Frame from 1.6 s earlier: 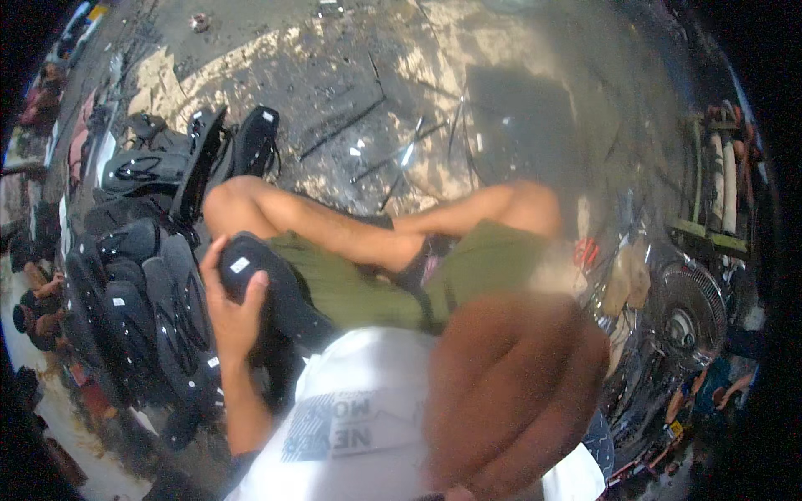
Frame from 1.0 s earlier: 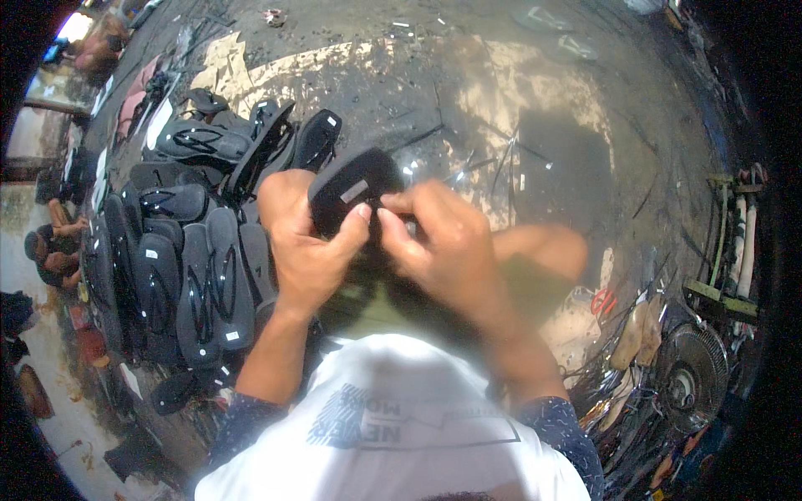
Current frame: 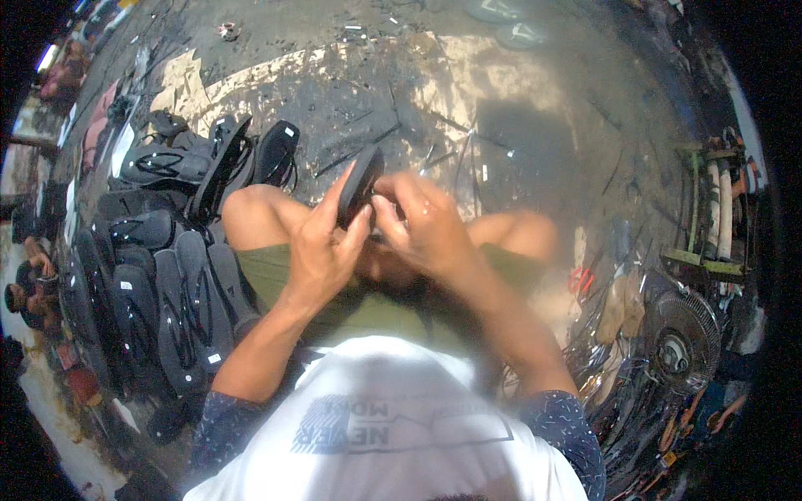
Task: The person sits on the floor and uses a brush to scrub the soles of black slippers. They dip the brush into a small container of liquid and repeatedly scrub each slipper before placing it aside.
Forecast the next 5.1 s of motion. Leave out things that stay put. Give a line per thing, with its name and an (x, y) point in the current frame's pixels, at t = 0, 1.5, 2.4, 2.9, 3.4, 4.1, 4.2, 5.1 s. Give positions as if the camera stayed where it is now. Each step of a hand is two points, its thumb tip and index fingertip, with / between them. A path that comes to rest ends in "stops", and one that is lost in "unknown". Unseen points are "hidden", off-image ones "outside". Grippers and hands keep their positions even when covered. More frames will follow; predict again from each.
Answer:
black flip-flop sole: (360, 194) (368, 218) (352, 237) (354, 232) (374, 268) (393, 260) (394, 264) (405, 258)
orange-handled scissors: (581, 278) hidden (464, 304) (462, 305) (466, 311) (425, 196) (425, 194) (430, 177)
left hand: (363, 214)/(353, 165) (334, 156)/(423, 141) (360, 221)/(346, 191) (359, 236)/(343, 194) (364, 233)/(373, 208) (395, 231)/(383, 186) (398, 236)/(388, 193) (404, 224)/(396, 182)
right hand: (381, 201)/(388, 191) (587, 264)/(602, 263) (440, 263)/(400, 236) (434, 266)/(388, 242) (451, 286)/(394, 249) (417, 212)/(410, 152) (423, 203)/(405, 144) (420, 206)/(422, 136)

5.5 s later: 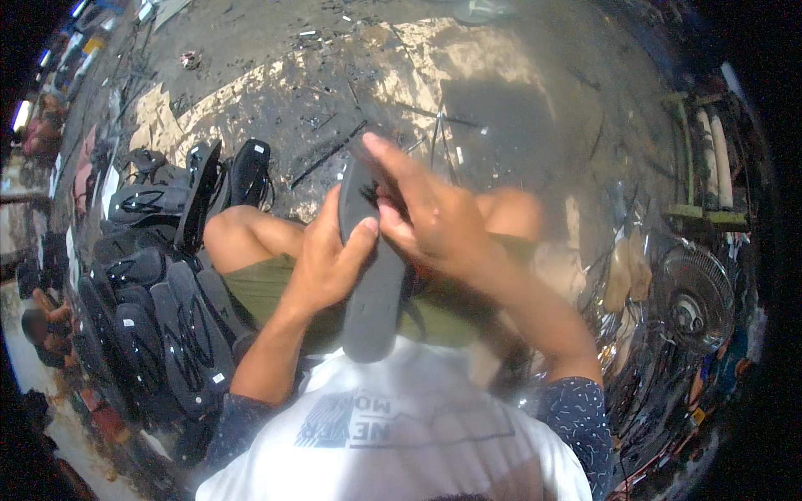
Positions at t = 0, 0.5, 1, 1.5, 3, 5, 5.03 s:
black flip-flop sole: (375, 257) (320, 240) (266, 282) (324, 227) (275, 232) (363, 184) (362, 186)
orange-handled scissors: (386, 185) (588, 233) (574, 256) stops
thin black slipper strap: (390, 174) (390, 174) (408, 165) (280, 181) (267, 235) (375, 254) (374, 262)
left hand: (367, 221)/(359, 185) (285, 212)/(325, 187) (295, 287)/(239, 246) (310, 178)/(303, 151) (269, 231)/(262, 208) (311, 236)/(320, 224) (314, 241)/(321, 232)
right hand: (390, 207)/(381, 138) (594, 185)/(606, 174) (409, 152)/(422, 148) (326, 186)/(329, 168) (301, 237)/(304, 221) (360, 180)/(350, 180) (362, 180)/(351, 182)

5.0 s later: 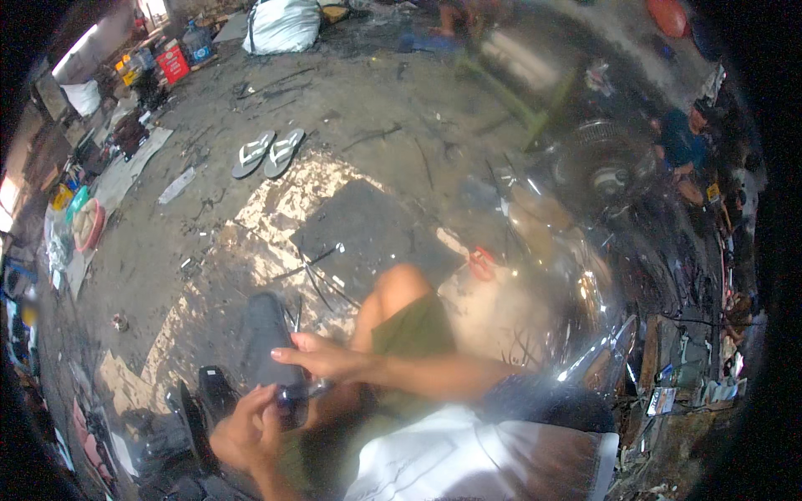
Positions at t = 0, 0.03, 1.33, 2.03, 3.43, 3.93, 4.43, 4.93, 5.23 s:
black flip-flop sole: (276, 353) (275, 355) (279, 374) (263, 365) (277, 333) (270, 323) (250, 353) (200, 408) (175, 437)
thin black slipper strap: (305, 391) (307, 396) (278, 349) (276, 356) (287, 348) (262, 359) (240, 369) hidden hidden
thin black slipper strap: (307, 266) (307, 266) (307, 266) (307, 266) (307, 266) (307, 266) (307, 266) (309, 264) (313, 244)
left hand: (268, 405)/(267, 395) (271, 407)/(271, 399) (247, 366)/(229, 349) (264, 365)/(256, 358) (283, 366)/(254, 344) (275, 364)/(243, 344) (212, 378)/(203, 371) (139, 463)/(115, 457) (307, 335)/(265, 326)
right hand: (272, 352)/(271, 355) (274, 352)/(273, 356) (266, 328)/(267, 312) (257, 357)/(258, 347) (275, 353)/(276, 343) (281, 351)/(276, 340) (297, 395)/(285, 389) (308, 273)/(309, 261) (310, 253)/(309, 251)

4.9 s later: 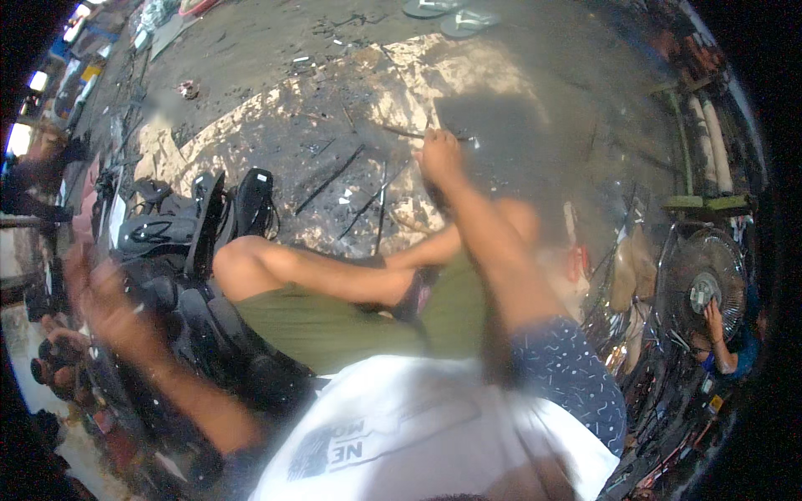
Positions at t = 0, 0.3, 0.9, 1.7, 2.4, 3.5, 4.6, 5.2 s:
black flip-flop sole: (224, 210) (179, 224) stops
thin black slipper strap: (429, 137) (449, 121) (396, 166) (496, 184) hidden hidden hidden hidden
thin black rubber strip: (331, 179) (331, 179) (344, 155) hidden hidden hidden hidden hidden
left hand: (116, 264)/(91, 249) (382, 201)/(345, 166) (336, 187)/(331, 175) (447, 192)/(452, 179) (350, 190)/(344, 185) (385, 197)/(386, 174) (208, 227)/(212, 210) (255, 315)/(252, 302)
right hand: (423, 143)/(431, 133) (441, 128)/(441, 125) (391, 161)/(382, 167) (492, 176)/(479, 181) (554, 274)/(553, 272) (563, 360)/(582, 357) (604, 359)/(617, 364) (527, 270)/(533, 252)

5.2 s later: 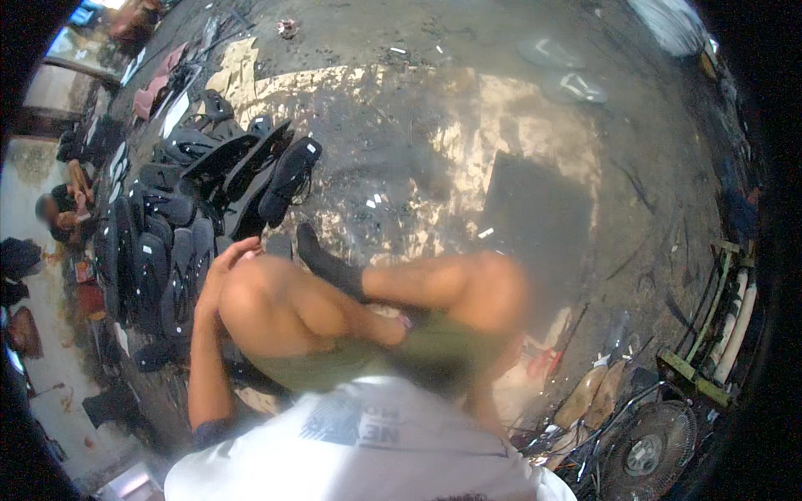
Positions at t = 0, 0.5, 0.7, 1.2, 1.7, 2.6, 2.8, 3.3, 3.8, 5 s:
left hand: (249, 260)/(252, 247) (186, 232)/(194, 206) (263, 220)/(273, 201) (345, 186)/(328, 161) (388, 180)/(373, 149) (352, 199)/(335, 174) (340, 218)/(320, 189) (391, 258)/(381, 213) (354, 216)/(335, 222) (364, 270)/(344, 222)
right hand: (500, 341)/(515, 330) (519, 286)/(542, 271) (499, 257)/(531, 241) (518, 183)/(538, 156) (459, 153)/(460, 129) (376, 120)/(375, 102) (365, 162)/(353, 140) (416, 257)/(391, 213) (371, 258)/(349, 224) (433, 232)/(410, 186)

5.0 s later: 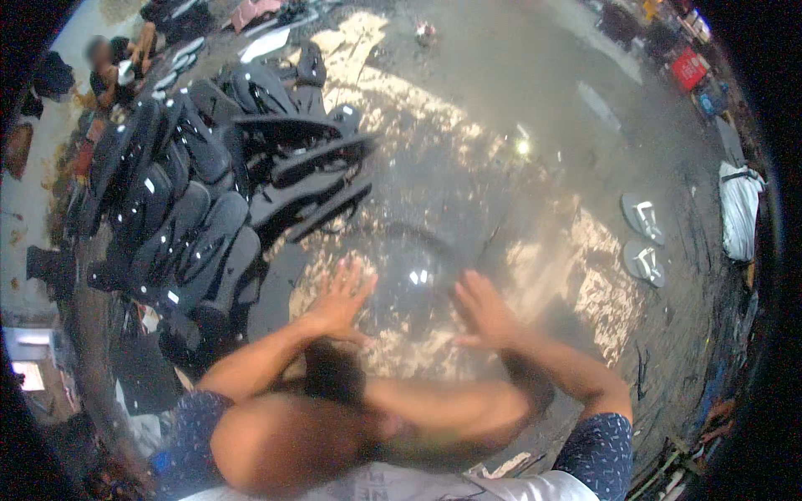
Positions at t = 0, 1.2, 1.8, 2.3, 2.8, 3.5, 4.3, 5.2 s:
black rubber sheet: hidden hidden hidden hidden hidden (124, 239) (500, 297) (567, 463)
small container of yellowish liquid: hidden hidden (118, 263) (146, 244) (135, 259) (195, 281) (452, 335) (383, 318)
left hand: (367, 333)/(373, 275) (211, 364)/(222, 351) (84, 285)/(93, 277) (166, 244)/(161, 250) (148, 263)/(147, 275) (104, 258)/(91, 235) (424, 322)/(438, 273) (323, 295)/(335, 244)
right hand: (456, 340)/(460, 284) (610, 94)/(598, 73) (658, 220)/(663, 204) (681, 315)/(697, 297) (669, 374)/(685, 363) (247, 349)/(135, 297) (532, 326)/(549, 301) (580, 470)/(584, 462)

